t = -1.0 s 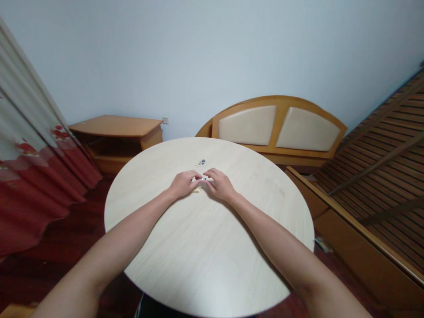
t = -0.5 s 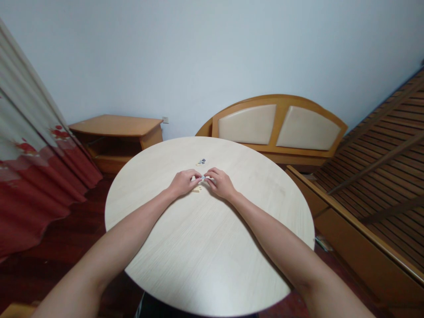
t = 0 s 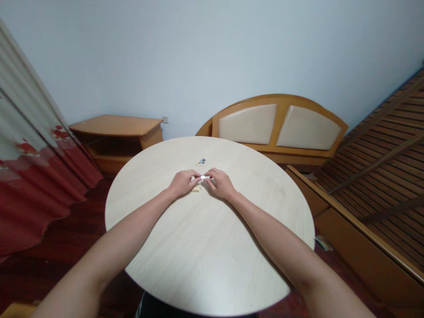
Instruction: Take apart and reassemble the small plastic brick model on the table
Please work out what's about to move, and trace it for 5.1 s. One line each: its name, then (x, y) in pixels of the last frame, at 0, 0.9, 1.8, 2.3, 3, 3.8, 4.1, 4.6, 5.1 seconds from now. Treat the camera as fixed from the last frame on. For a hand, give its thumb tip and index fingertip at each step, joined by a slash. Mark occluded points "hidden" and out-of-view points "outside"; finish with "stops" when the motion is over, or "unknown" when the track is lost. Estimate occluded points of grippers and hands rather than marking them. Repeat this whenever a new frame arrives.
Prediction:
small dark gray brick: (204, 178) (204, 178) (205, 179) (223, 181) (215, 184) (222, 186) stops
left hand: (201, 179)/(201, 179) (200, 180)/(202, 178) (202, 178)/(202, 179) (197, 175)/(200, 177) (196, 174)/(198, 175) (190, 171)/(193, 172) (189, 170)/(192, 171) (193, 173)/(197, 173) (191, 172)/(195, 174)
right hand: (205, 179)/(203, 179) (205, 178)/(204, 181) (204, 179)/(202, 179) (226, 182)/(225, 183) (217, 184)/(217, 184) (200, 174)/(200, 174) (207, 163)/(205, 164) (210, 165)/(208, 162) unknown

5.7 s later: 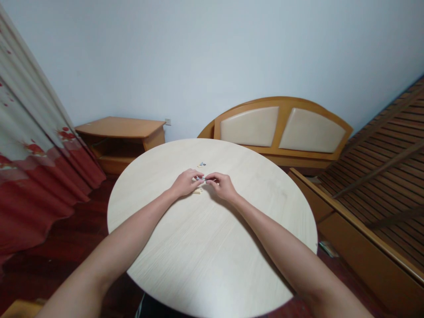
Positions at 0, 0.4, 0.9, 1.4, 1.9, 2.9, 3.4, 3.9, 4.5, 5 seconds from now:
small dark gray brick: (205, 179) (205, 178) (207, 180) (207, 180) (207, 180) (223, 182) (227, 188) stops
small dark gray brick: (204, 164) (204, 164) (204, 164) (204, 164) (204, 164) (204, 164) (204, 164) (204, 164) (209, 166) (243, 176)
left hand: (202, 180)/(204, 178) (203, 180)/(204, 183) (205, 183)/(206, 181) (204, 182)/(205, 181) (204, 182)/(205, 181) (200, 178)/(203, 179) (199, 178)/(202, 178) (196, 175)/(200, 175) stops
right hand: (208, 180)/(205, 180) (206, 181)/(203, 178) (207, 182)/(206, 180) (206, 182)/(206, 181) (207, 183)/(206, 181) (226, 184)/(225, 183) (229, 192)/(225, 188) (226, 186)/(224, 183) (210, 170)/(209, 171) (246, 179)/(242, 175)

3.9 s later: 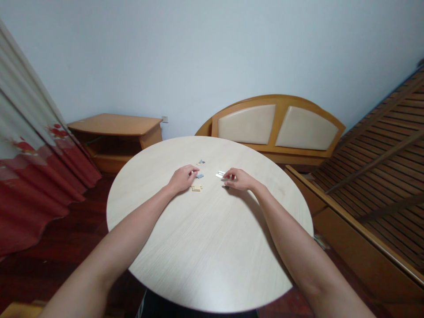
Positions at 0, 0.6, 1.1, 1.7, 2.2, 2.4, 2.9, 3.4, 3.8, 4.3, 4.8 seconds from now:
small dark gray brick: (203, 162) (208, 164) (241, 174) (205, 178) (206, 178) (206, 179) (206, 179) (207, 179) (230, 181) (230, 185) (232, 187)
left hand: (196, 173)/(199, 173) (191, 172)/(195, 171) (193, 173)/(196, 173) (204, 180)/(204, 180) (203, 180)/(204, 181) (203, 180)/(204, 180) (203, 180)/(203, 180) (203, 180)/(204, 180) (200, 177)/(202, 178) (199, 177)/(201, 177) (193, 172)/(195, 173)
right hand: (225, 183)/(223, 180) (209, 168)/(208, 168) (245, 176)/(240, 173) (207, 178)/(204, 178) (207, 180)/(203, 178) (207, 180)/(204, 178) (206, 180)/(204, 179) (208, 180)/(206, 179) (232, 181)/(231, 180) (234, 188)/(232, 188) (214, 169)/(209, 167)

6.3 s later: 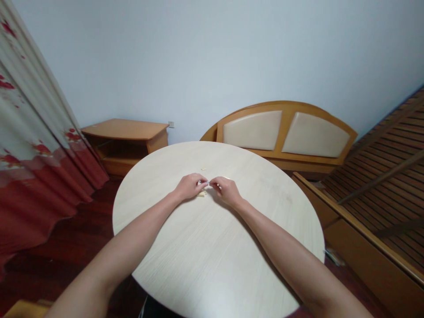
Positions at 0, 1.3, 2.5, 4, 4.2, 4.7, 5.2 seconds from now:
small light gray brick: (209, 183) (207, 182) (196, 179) (198, 181) hidden hidden hidden
small tan brick: hidden hidden hidden (236, 176) (217, 174) (209, 183) (208, 184)
left hand: (207, 184)/(207, 184) (205, 184)/(205, 183) (195, 179)/(194, 178) (196, 177)/(197, 179) (204, 182)/(205, 181) (207, 184)/(207, 184) (206, 184)/(206, 184)
right hand: (213, 185)/(209, 186) (213, 183)/(212, 184) (214, 183)/(212, 181) (240, 176)/(236, 175) (219, 179)/(216, 177) (210, 183)/(209, 182) (211, 184)/(210, 185)

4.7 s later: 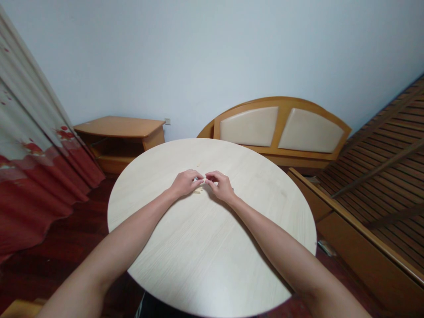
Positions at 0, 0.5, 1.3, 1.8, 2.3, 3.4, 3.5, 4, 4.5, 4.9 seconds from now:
small tan brick: (205, 179) (204, 180) (201, 181) (197, 188) (196, 188) hidden hidden hidden hidden hidden
small tan brick: (198, 166) (198, 166) (198, 166) (198, 166) (198, 166) (209, 176) (204, 178) stops
left hand: (203, 181)/(203, 181) (202, 180)/(202, 181) (199, 182)/(199, 183) (196, 190)/(196, 190) (193, 185)/(195, 187) (201, 180)/(202, 176) (203, 181)/(203, 177) (201, 181)/(201, 181) stops

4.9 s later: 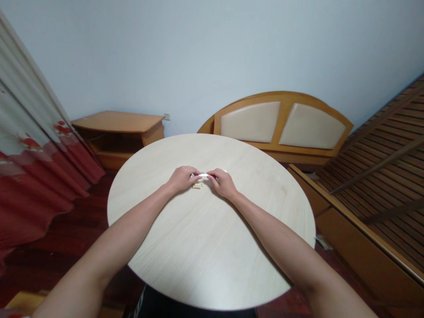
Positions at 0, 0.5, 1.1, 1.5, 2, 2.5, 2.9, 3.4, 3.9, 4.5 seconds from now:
small tan brick: (203, 176) (202, 177) (195, 179) (193, 182) stops
white brick plates: (224, 171) (224, 171) (224, 171) (223, 171) (222, 171) (221, 172) (230, 171) (246, 167) (250, 167) (250, 167)
left hand: (201, 177)/(201, 177) (201, 177)/(201, 177) (193, 179)/(195, 179) (192, 184)/(191, 183) (191, 185)/(192, 183) (190, 177)/(191, 179) stops
right hand: (208, 176)/(205, 177) (207, 176)/(205, 177) (206, 180)/(203, 179) (209, 178)/(206, 179) (212, 175)/(209, 176) (220, 168)/(219, 166) (227, 170)/(224, 171) (243, 165)/(241, 166) (230, 180)/(228, 176) (257, 178)/(256, 179)

